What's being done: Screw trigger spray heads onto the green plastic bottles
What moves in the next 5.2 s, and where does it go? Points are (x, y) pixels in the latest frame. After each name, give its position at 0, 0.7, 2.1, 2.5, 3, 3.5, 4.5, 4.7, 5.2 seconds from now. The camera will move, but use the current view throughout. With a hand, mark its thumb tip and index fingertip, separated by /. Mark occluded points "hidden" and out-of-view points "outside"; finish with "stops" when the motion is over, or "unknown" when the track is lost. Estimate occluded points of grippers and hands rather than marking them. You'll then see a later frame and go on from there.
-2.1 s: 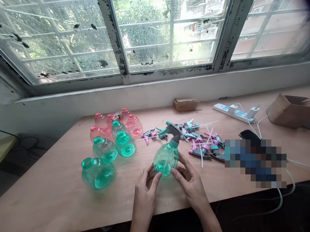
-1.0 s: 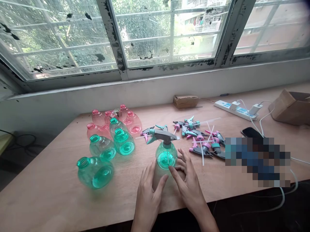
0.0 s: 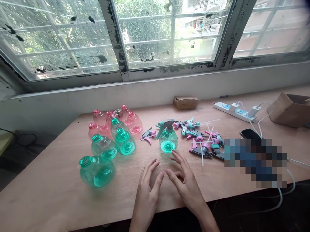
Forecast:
green spray bottle with grey trigger head: (168, 139) (176, 126) (198, 110) stops
green plastic bottle: (98, 171) (98, 171) (98, 171) (102, 173) (100, 172) (125, 168) (147, 172) (149, 172) (157, 174)
grey and teal trigger spray head: (219, 153) (219, 153) (219, 153) (219, 153) (219, 153) (222, 155) (227, 160) (223, 159) (206, 162)
left hand: (162, 174)/(160, 162) (158, 175)/(158, 164) (104, 187)/(53, 201) (113, 175)/(91, 170) (114, 172)/(77, 173) (130, 176)/(114, 165) (126, 174)/(136, 161) (129, 173)/(136, 160) (141, 170)/(139, 157)
right hand: (169, 170)/(171, 152) (175, 130)/(182, 117) (188, 161)/(191, 151) (189, 156)/(194, 147) (182, 162)/(191, 146) (203, 156)/(206, 149) (246, 161)/(228, 162) (239, 160)/(223, 160) (222, 157)/(209, 159)

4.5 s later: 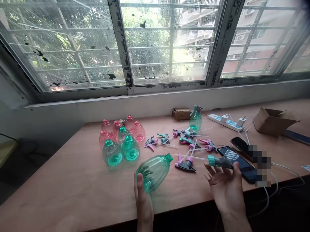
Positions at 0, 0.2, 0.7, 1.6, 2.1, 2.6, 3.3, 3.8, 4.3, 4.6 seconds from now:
green plastic bottle: (154, 173) (156, 172) (162, 174) (158, 171) (162, 173) (162, 171) (163, 170) (164, 166) (166, 164) (163, 166)
grey and teal trigger spray head: (221, 162) (218, 162) (205, 164) (186, 168) (190, 176) (188, 175) (191, 174) (191, 172) (193, 171) (191, 173)
left hand: (137, 173)/(143, 164) (139, 172)/(143, 163) (149, 169)/(146, 160) (145, 168)/(144, 162) (151, 168)/(149, 160) (151, 169)/(151, 163) (164, 173)/(152, 162) (164, 171)/(151, 160) (167, 174)/(154, 160) (163, 170)/(155, 161)
right hand: (235, 161)/(221, 162) (230, 161)/(217, 161) (216, 159)/(206, 161) (186, 169)/(180, 163) (180, 178)/(180, 173) (179, 176)/(180, 173) (180, 173)/(180, 172) (181, 173)/(181, 171) (183, 169)/(183, 169) (180, 173)/(181, 170)

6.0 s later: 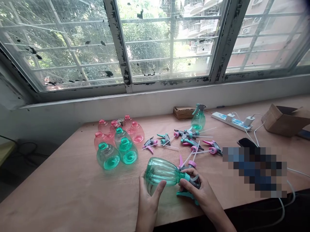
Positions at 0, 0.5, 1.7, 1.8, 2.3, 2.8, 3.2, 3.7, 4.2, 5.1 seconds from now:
left hand: (162, 178)/(151, 167) (166, 182)/(151, 164) (166, 181)/(150, 165) (167, 182)/(151, 165) (164, 181)/(150, 165) (164, 179)/(151, 166) (166, 183)/(151, 166) (162, 180)/(151, 165) stops

